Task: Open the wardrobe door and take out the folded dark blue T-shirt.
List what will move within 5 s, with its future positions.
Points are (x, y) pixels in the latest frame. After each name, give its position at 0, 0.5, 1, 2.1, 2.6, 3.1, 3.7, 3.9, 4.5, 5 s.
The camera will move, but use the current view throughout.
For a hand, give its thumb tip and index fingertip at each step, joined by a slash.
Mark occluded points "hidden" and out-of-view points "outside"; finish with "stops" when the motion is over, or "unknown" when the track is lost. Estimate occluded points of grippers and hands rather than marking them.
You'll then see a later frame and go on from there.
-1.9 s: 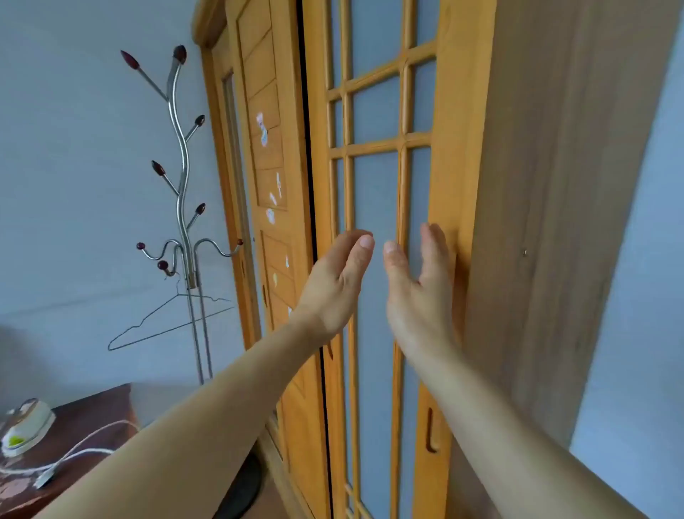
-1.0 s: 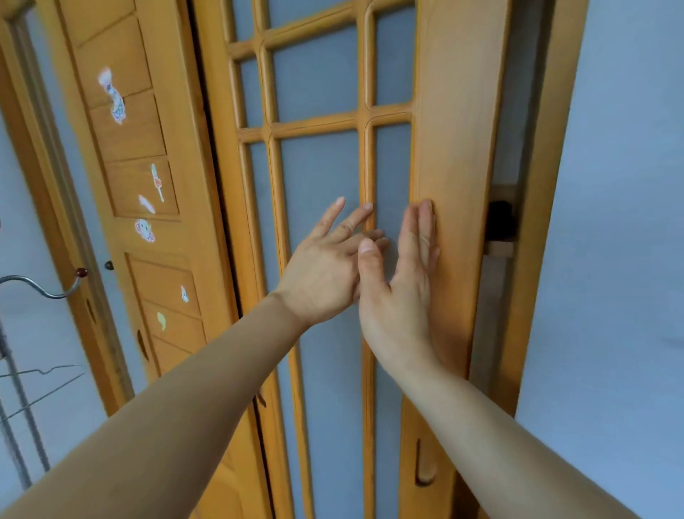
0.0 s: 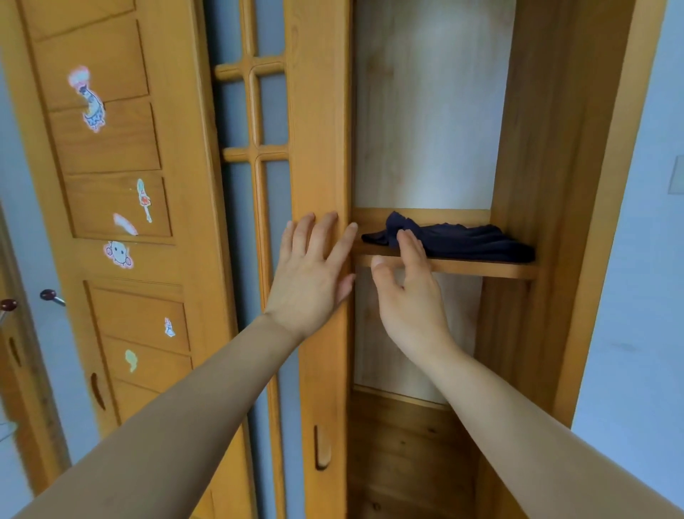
wooden sliding wardrobe door with frosted glass: (289, 257) (267, 206) (267, 206) (267, 206) (267, 206) (257, 183) (291, 198) (307, 203) (351, 203) (355, 199)
dark blue T-shirt: (449, 240) (449, 240) (435, 253) (424, 302) (411, 260) (409, 278) (422, 297) (421, 297) (470, 316) (483, 316)
left hand: (347, 277)/(348, 227) (396, 245)/(417, 211) (402, 244)/(406, 245) (406, 239)/(397, 232) (369, 204)/(342, 169) (353, 212)/(304, 164) (379, 228)/(377, 207) (393, 230)/(398, 206) (497, 229)/(507, 161) (538, 230)/(524, 174)
right hand: (377, 254)/(397, 220) (411, 243)/(432, 216) (454, 217)/(442, 223) (431, 216)/(472, 230) (410, 193)/(417, 169) (395, 172)/(401, 158) (413, 193)/(413, 157) (443, 188)/(448, 164) (566, 178)/(579, 173) (625, 174)/(633, 175)

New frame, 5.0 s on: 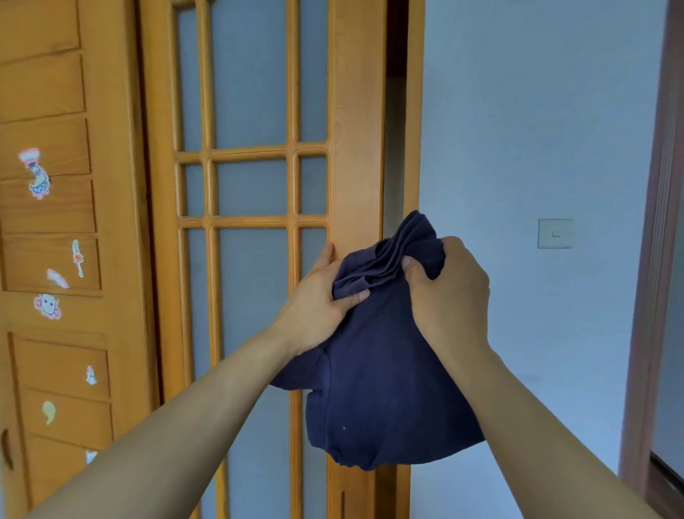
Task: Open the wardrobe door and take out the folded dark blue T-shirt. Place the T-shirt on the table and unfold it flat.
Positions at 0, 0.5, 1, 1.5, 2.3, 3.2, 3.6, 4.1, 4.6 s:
dark blue T-shirt: (379, 353) (387, 336) (557, 351) outside hidden hidden hidden hidden hidden
left hand: (367, 287)/(363, 246) (383, 263)/(373, 258) (601, 270)/(539, 245) outside unknown
right hand: (409, 251)/(421, 251) (443, 241)/(446, 242) (639, 249)/(639, 251) outside unknown

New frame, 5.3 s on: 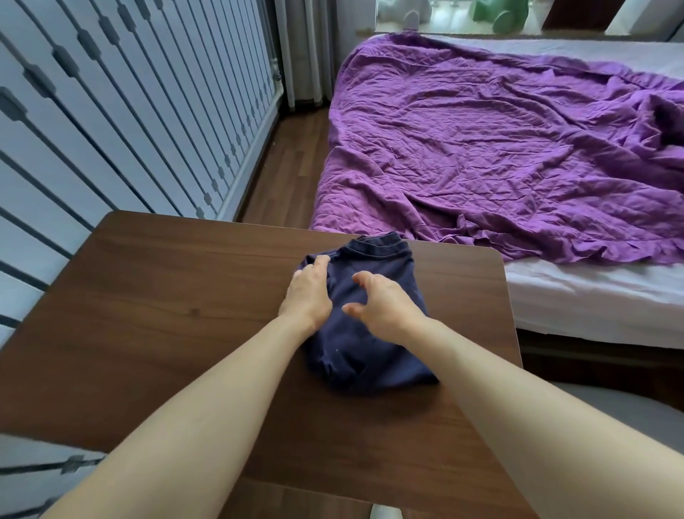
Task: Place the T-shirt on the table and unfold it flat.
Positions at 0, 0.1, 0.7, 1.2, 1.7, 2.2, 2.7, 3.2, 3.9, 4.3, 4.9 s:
dark blue T-shirt: (361, 319) (361, 318) (390, 308) (403, 310) (389, 303) (374, 303) (377, 302) (380, 311) (384, 374) (391, 371) (387, 360)
left hand: (316, 290)/(326, 261) (321, 283)/(331, 257) (388, 296)/(380, 267) (370, 295)/(354, 267) (330, 304)/(324, 274) (318, 287)/(303, 253) (338, 271)/(345, 260) (336, 317)/(361, 311) (331, 362)/(347, 361) (337, 359)/(342, 328) (360, 333)/(345, 285)
right hand: (344, 302)/(354, 272) (337, 307)/(349, 274) (479, 279)/(485, 246) (455, 307)/(457, 300) (399, 301)/(413, 270) (373, 276)/(373, 271) (393, 251)/(391, 264) (401, 307)/(402, 312) (434, 388)/(423, 374) (467, 407)/(453, 375) (412, 326)/(423, 297)

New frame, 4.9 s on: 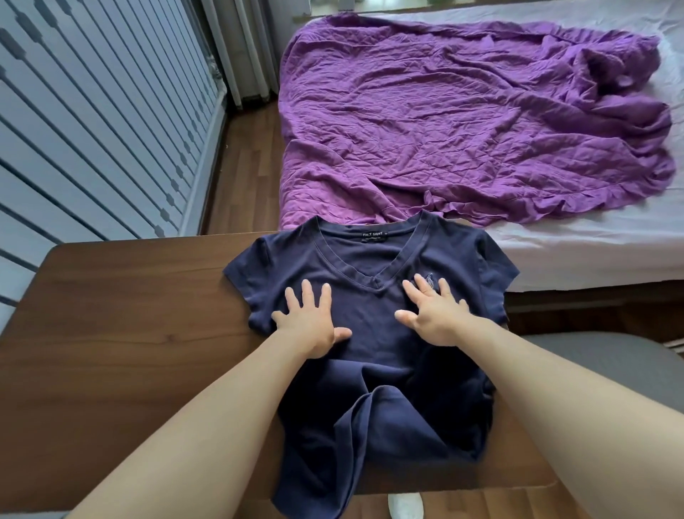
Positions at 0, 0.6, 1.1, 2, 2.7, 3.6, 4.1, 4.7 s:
dark blue T-shirt: (379, 348) (377, 345) (372, 360) (386, 389) (388, 371) (379, 367) stops
left hand: (348, 326)/(325, 281) (359, 348)/(358, 317) (351, 456)/(391, 439) (305, 469)/(332, 419) (344, 376)/(339, 350) (355, 333)/(324, 292) (351, 334)/(316, 286) (347, 391)/(330, 345)
right hand: (398, 310)/(404, 279) (405, 366)/(395, 359) (423, 418)/(386, 411) (531, 488)/(513, 455) (413, 376)/(421, 338) (387, 317)/(407, 282) (389, 315)/(408, 280) (388, 378)/(396, 340)

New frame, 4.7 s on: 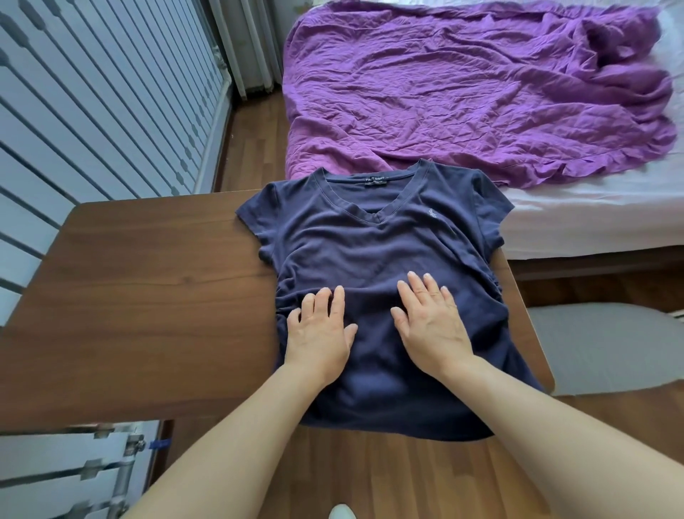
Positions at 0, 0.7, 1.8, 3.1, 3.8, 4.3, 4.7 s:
left hand: (355, 319)/(337, 279) (365, 348)/(337, 288) (383, 377)/(360, 304) (353, 254)/(349, 235) (366, 233)/(337, 199) (364, 233)/(336, 199) (382, 243)/(361, 207)
right hand: (393, 306)/(400, 276) (383, 336)/(395, 292) (407, 329)/(429, 288) (411, 245)/(419, 233) (391, 220)/(414, 193) (435, 219)/(461, 197) (393, 227)/(414, 200)

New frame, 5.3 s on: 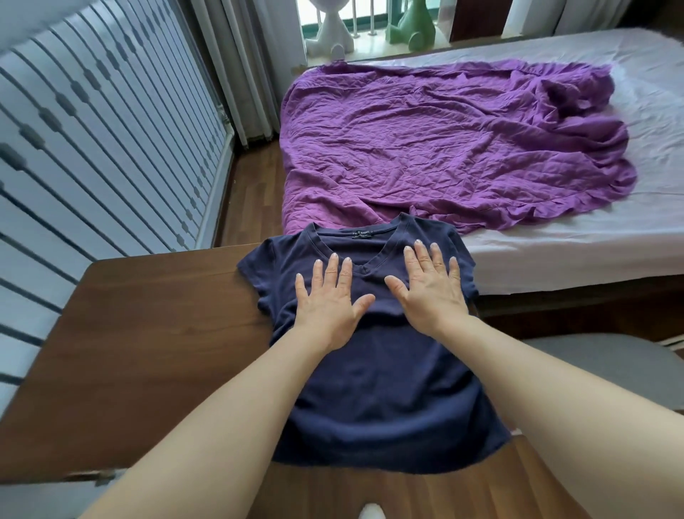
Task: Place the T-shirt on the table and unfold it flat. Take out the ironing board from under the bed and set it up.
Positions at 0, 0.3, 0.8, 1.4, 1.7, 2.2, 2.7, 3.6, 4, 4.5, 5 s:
grey folding ironing board: (604, 366) (604, 366) (604, 366) (604, 366) (604, 366) (604, 366) (604, 366) (555, 380) (557, 381) stops
left hand: (369, 291)/(345, 255) (430, 314)/(387, 253) outside outside outside outside (567, 402)/(556, 377) (538, 413)/(530, 391) (534, 425)/(528, 396) (514, 420)/(523, 394) (520, 422)/(527, 396)
right hand: (390, 274)/(410, 243) (453, 289)/(477, 236) outside outside outside outside (589, 409)/(588, 395) (553, 404)/(552, 413) (557, 404)/(568, 408) (572, 403)/(576, 401) (569, 401)/(568, 399)

